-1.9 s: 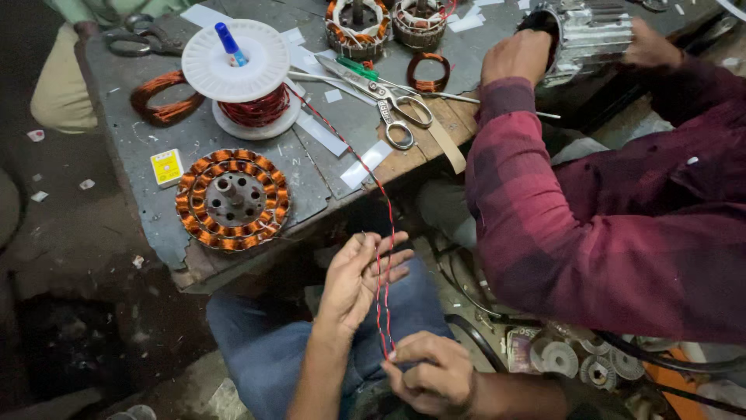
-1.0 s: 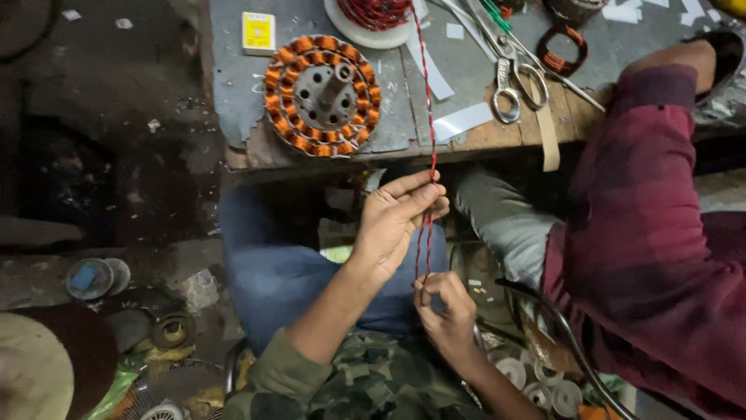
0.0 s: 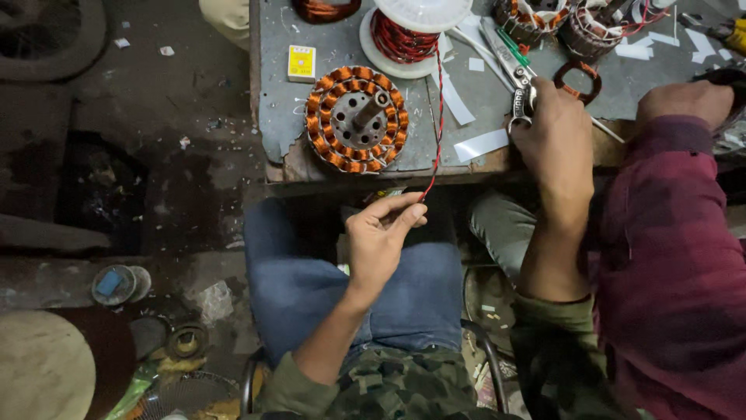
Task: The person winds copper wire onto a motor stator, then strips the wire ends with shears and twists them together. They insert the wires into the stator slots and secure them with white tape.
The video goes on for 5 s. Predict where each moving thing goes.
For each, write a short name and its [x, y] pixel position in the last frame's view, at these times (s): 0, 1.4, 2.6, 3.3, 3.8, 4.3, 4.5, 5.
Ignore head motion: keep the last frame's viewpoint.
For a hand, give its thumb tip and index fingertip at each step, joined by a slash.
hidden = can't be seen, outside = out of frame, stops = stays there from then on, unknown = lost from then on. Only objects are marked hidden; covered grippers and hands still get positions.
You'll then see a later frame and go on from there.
large metal shears: [521, 79] [470, 226] [494, 244] [563, 202] [470, 224] [465, 220] [438, 284] [415, 281]
length of red and black twisted wire: [417, 203] [395, 230] [448, 233] [425, 225] [373, 240] [359, 249] [354, 232] [388, 241]
left hand: [420, 207]/[419, 192] [436, 208]/[445, 192] [443, 236]/[442, 213] [373, 245]/[371, 234] [303, 211]/[321, 207] [308, 224]/[361, 233] [328, 232]/[372, 234] [375, 244]/[401, 248]
right hand: [520, 118]/[537, 79] [461, 269]/[464, 203] [459, 244]/[482, 204] [496, 202]/[542, 200] [413, 248]/[443, 233] [422, 252]/[438, 225] [418, 344]/[404, 279] [424, 359]/[393, 271]

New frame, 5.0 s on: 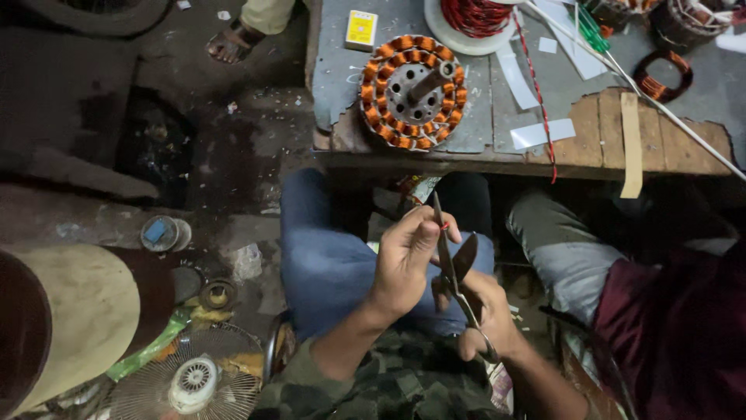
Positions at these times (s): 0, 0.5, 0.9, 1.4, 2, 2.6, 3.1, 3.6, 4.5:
large metal shears: [452, 274] [461, 268] [461, 271] [552, 253] [570, 252] [557, 247] [558, 231] [469, 276] [468, 269]
length of red and black twisted wire: [443, 226] [455, 235] [453, 237] [469, 234] [464, 252] [452, 253] [463, 257] [396, 248] [390, 251]
left hand: [430, 226]/[454, 236] [446, 235]/[462, 238] [446, 238]/[463, 247] [452, 239]/[462, 232] [464, 262]/[476, 255] [457, 255]/[461, 245] [460, 263]/[462, 254] [438, 262]/[449, 242] [436, 261]/[445, 252]
right hand: [455, 353]/[435, 259] [487, 354]/[441, 256] [461, 347]/[444, 274] [491, 259]/[537, 223] [487, 257]/[537, 221] [483, 252]/[529, 227] [486, 253]/[525, 224] [431, 321]/[461, 257] [457, 274]/[485, 247]

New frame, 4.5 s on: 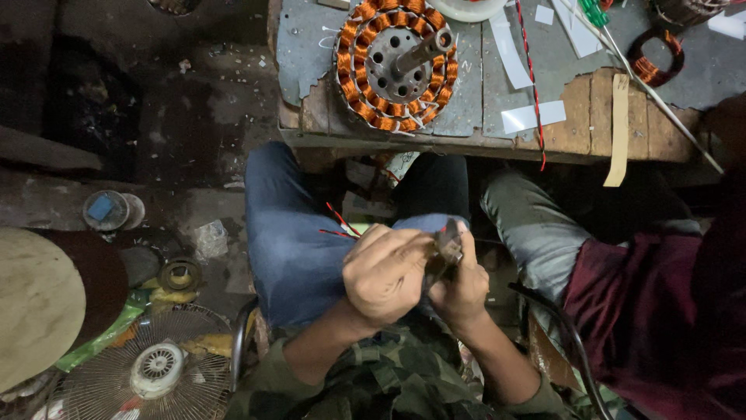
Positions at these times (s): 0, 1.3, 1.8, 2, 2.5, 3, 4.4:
large metal shears: [448, 249] [546, 248] [456, 254] [448, 250] [447, 242] [544, 215] [536, 230]
length of red and black twisted wire: [367, 237] [419, 236] [381, 231] [383, 237] [380, 234] [414, 226] [431, 228]
left hand: [418, 247]/[429, 238] [436, 233]/[440, 220] [420, 232]/[423, 219] [418, 255]/[430, 230] [416, 240]/[427, 231] [435, 229]/[436, 221] [441, 242]/[445, 227]
right hand: [437, 253]/[467, 226] [454, 225]/[520, 220] [416, 301]/[447, 228] [411, 288]/[455, 223] [436, 243]/[471, 214] [458, 233]/[527, 190] [458, 230]/[508, 209]

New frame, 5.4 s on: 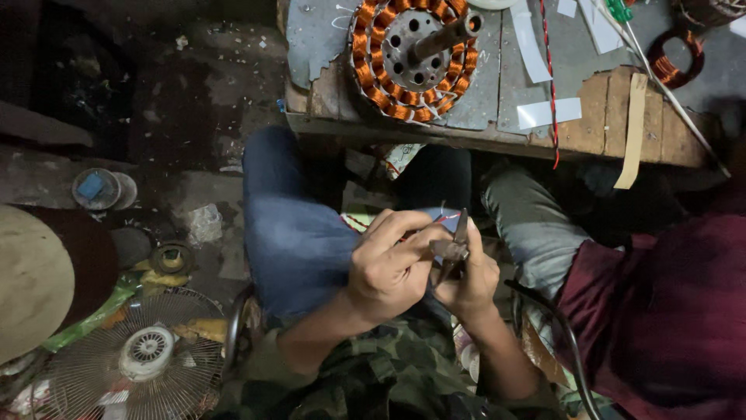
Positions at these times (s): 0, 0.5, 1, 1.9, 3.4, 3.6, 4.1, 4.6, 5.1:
large metal shears: [453, 250] [454, 239] [581, 143] [583, 62] stops
length of red and black twisted wire: [402, 236] [411, 231] [431, 215] [409, 249] [457, 224] [477, 234] [463, 219] [442, 221] [443, 237]
left hand: [424, 244]/[444, 236] [435, 237]/[439, 225] [435, 224]/[436, 217] [416, 213]/[417, 206] [442, 230]/[436, 215] [452, 245]/[447, 235] [451, 232]/[441, 221] [439, 234]/[428, 223] [435, 239]/[431, 235]
right hand: [431, 250]/[474, 219] [440, 246]/[472, 219] [529, 189]/[600, 148] [431, 213]/[433, 206] [478, 218]/[489, 213] [558, 233]/[547, 231] [518, 218]/[516, 209] [445, 230]/[446, 222] [651, 239]/[657, 235]

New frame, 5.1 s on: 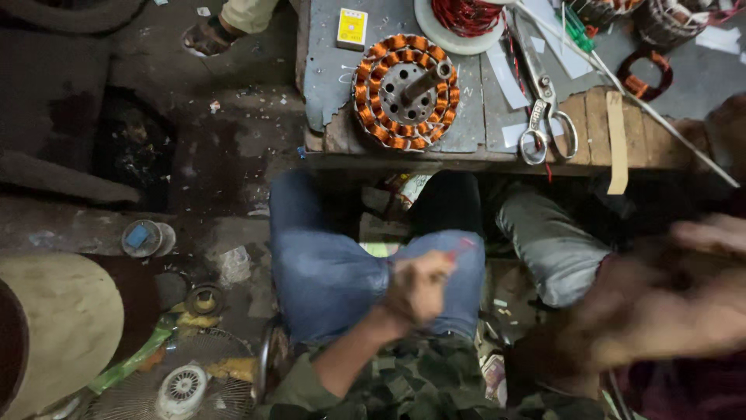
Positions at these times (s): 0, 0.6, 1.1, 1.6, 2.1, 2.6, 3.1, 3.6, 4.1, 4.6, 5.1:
length of red and black twisted wire: [449, 257] [437, 233] [428, 225] [415, 228] [325, 175] [370, 170] [391, 172] [394, 170] [391, 170] [387, 166] [384, 168]
left hand: [442, 260]/[437, 255] [441, 245]/[450, 245] [441, 249]/[442, 242] [420, 249]/[426, 243] [355, 184]/[355, 169] [392, 180]/[402, 165] [416, 189]/[430, 168] [413, 187]/[431, 167] [414, 184]/[431, 164] [412, 175]/[425, 161] [403, 182]/[420, 164]
right hand: [623, 238]/[629, 234] [457, 249]/[464, 241] [453, 251]/[459, 245] [431, 240]/[437, 232] [422, 206]/[427, 192] [439, 205]/[441, 201] [439, 214]/[447, 209] [459, 200]/[464, 198] [462, 189]/[464, 183] [422, 211]/[431, 198] [438, 208]/[444, 193]

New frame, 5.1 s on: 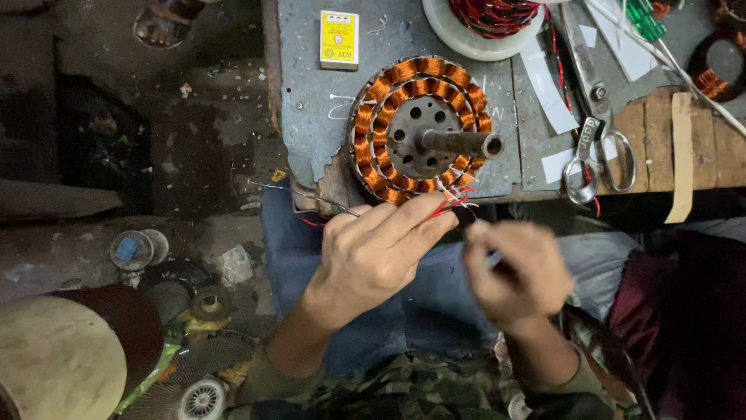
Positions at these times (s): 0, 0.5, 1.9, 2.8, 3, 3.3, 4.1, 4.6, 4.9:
right hand: [461, 240]/[470, 230] [455, 236]/[464, 228] [479, 233]/[473, 229] [473, 221]/[470, 222] [471, 228]/[481, 208] [466, 222]/[483, 211] [472, 225]/[478, 214] [475, 234]/[472, 218] [475, 225]/[487, 223]

